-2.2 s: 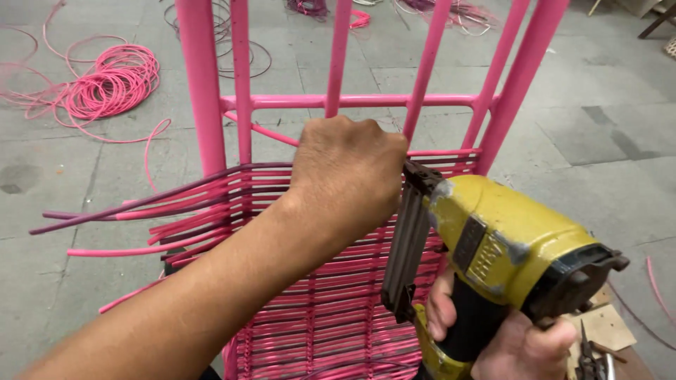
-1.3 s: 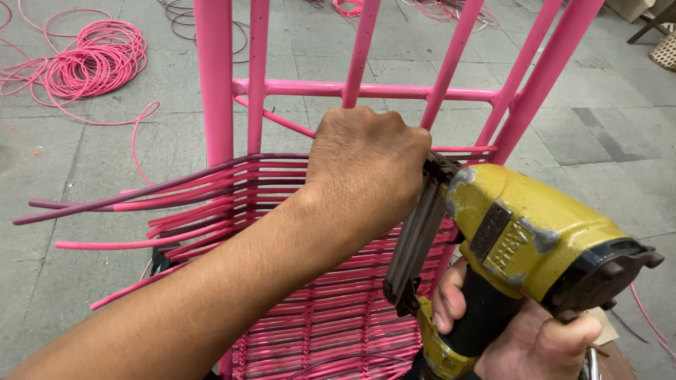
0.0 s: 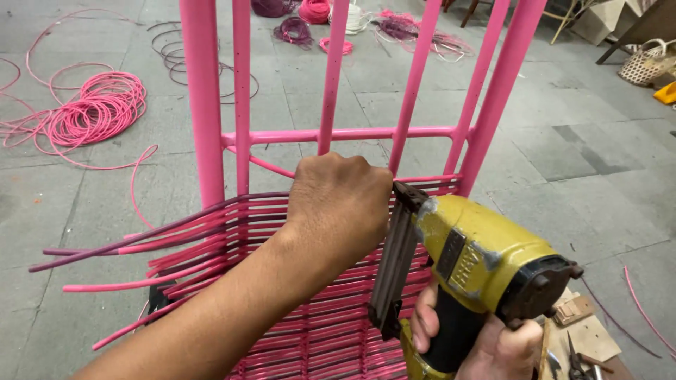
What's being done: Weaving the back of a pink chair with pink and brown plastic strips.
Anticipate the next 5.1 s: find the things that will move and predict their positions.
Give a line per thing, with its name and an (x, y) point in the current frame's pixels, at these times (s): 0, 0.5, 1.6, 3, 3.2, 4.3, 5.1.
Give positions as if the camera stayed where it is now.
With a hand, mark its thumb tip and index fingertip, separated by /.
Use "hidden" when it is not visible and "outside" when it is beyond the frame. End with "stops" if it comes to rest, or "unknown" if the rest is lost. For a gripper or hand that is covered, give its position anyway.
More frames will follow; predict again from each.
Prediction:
yellow pneumatic staple gun: (467, 266) (459, 266) (467, 265) hidden hidden outside outside
brown plastic strip: hidden hidden hidden hidden hidden (436, 329) (392, 362)
left hand: (370, 202)/(362, 205) (376, 198)/(360, 207) (385, 201)/(364, 207) (382, 189)/(377, 171) (384, 199)/(367, 184) outside outside
right hand: (513, 313)/(442, 260) (508, 307)/(437, 261) (535, 330)/(449, 257) unknown

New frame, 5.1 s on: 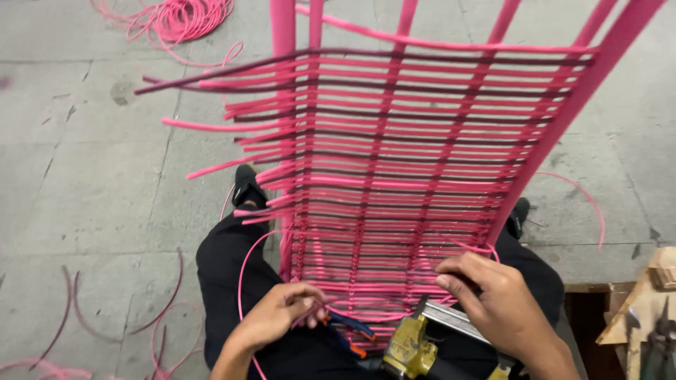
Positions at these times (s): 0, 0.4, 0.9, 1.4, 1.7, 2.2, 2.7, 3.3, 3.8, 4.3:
pink plastic strip: (364, 318) (346, 309) (218, 182) (259, 60) hidden hidden outside outside outside (475, 10)
brown plastic strip: (435, 273) (426, 274) (444, 260) (462, 246) (476, 245) (508, 218) (579, 102) (550, 102) hidden hidden
left hand: (312, 301)/(325, 301) (313, 292)/(314, 285) (209, 222)/(202, 200) unknown
right hand: (442, 280)/(444, 269) (440, 280)/(443, 268) (461, 271)/(464, 259) (486, 259)/(483, 245) (504, 252)/(502, 235) (541, 218)/(536, 199) (598, 100)/(623, 52) (564, 92)/(559, 73) (614, 79)/(618, 64) (574, 52)/(586, 34)

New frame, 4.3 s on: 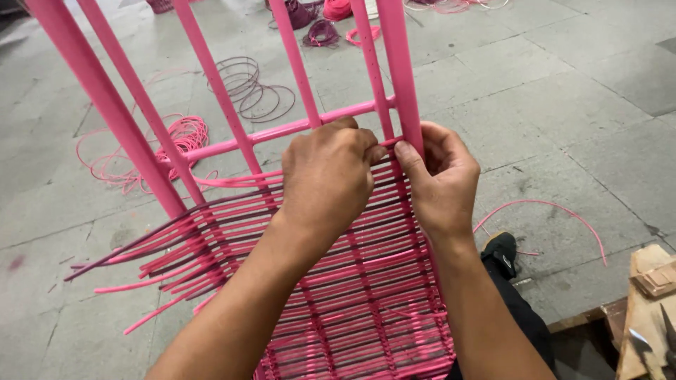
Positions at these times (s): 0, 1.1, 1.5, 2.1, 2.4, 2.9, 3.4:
pink plastic strip: (259, 183) (240, 190) (241, 188) (239, 187) (236, 187) (238, 185) (245, 185)
brown plastic strip: hidden (387, 157) (370, 181) hidden hidden hidden hidden
left hand: (380, 150)/(372, 153) (369, 152)/(361, 145) (366, 160)/(365, 157) (368, 157)/(372, 157) (367, 158)/(373, 161) (371, 157)/(373, 160) (376, 163)/(378, 161)
right hand: (402, 143)/(410, 125) (411, 171)/(406, 157) (399, 160)/(391, 149) (400, 154)/(391, 146) (402, 157)/(393, 150) (399, 159)/(417, 133) (403, 156)/(429, 130)

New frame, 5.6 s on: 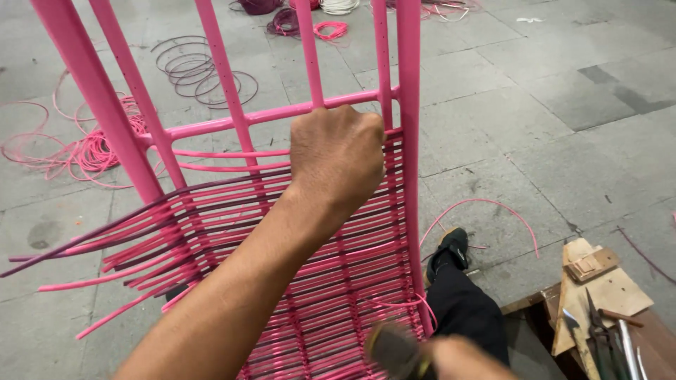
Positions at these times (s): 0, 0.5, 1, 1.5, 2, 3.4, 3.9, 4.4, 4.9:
yellow pneumatic staple gun: hidden (448, 197) (431, 196) (425, 196) (418, 195) outside stops
pink plastic strip: (264, 168) (265, 164) (263, 166) (266, 165) (265, 165) (222, 171) (215, 165) (196, 173) (183, 171)
brown plastic strip: (392, 136) hidden hidden hidden hidden (385, 147) (372, 140) (328, 173) (320, 160)
left hand: (360, 144)/(362, 147) (371, 136)/(365, 144) (364, 140)/(364, 145) (364, 138)/(363, 148) (365, 142)/(365, 145) (348, 145)/(343, 145) (344, 148)/(339, 136) (313, 183)/(316, 171) (300, 169)/(297, 161)

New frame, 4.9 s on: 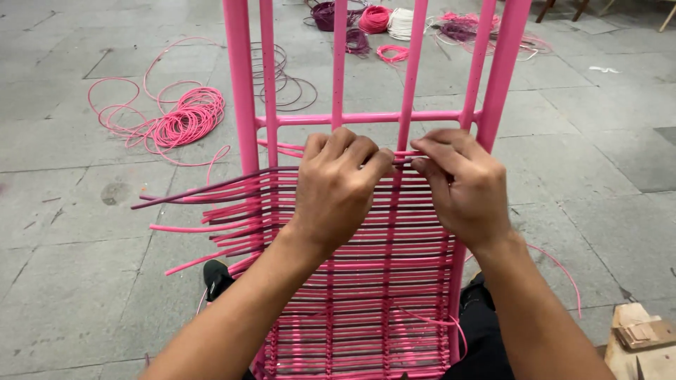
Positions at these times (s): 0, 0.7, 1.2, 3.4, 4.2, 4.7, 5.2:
yellow pneumatic staple gun: outside outside outside (423, 364) (479, 233) (461, 231) (450, 232)
pink plastic strip: (290, 153) (290, 156) (288, 153) (289, 167) stops
brown plastic strip: (405, 161) (398, 163) (399, 157) (422, 166) (413, 166) (410, 165) hidden
left hand: (387, 166)/(387, 159) (392, 154)/(384, 152) (364, 159)/(377, 152) (392, 158)/(382, 166) stops
right hand: (415, 158)/(415, 143) (406, 159)/(411, 150) (409, 154)/(412, 147) outside (455, 261)/(455, 271) (445, 257)/(447, 251) (434, 262)/(435, 261)

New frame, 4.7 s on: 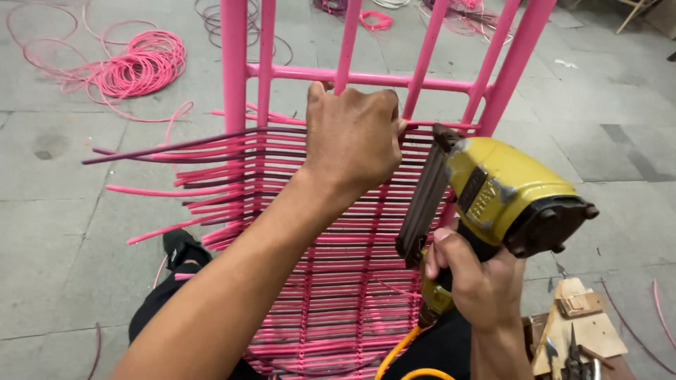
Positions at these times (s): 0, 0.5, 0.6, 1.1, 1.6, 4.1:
yellow pneumatic staple gun: (481, 203) (478, 203) (479, 204) (472, 199) (464, 195) (386, 375)
left hand: (402, 123)/(388, 127) (403, 123)/(389, 126) (404, 121)/(388, 125) (405, 127)/(387, 126) (406, 129)/(388, 128) (251, 282)/(252, 265)
right hand: (446, 230)/(449, 224) (435, 234)/(435, 233) (432, 235)/(434, 240) (425, 233)/(428, 231) (419, 229)/(420, 203) unknown

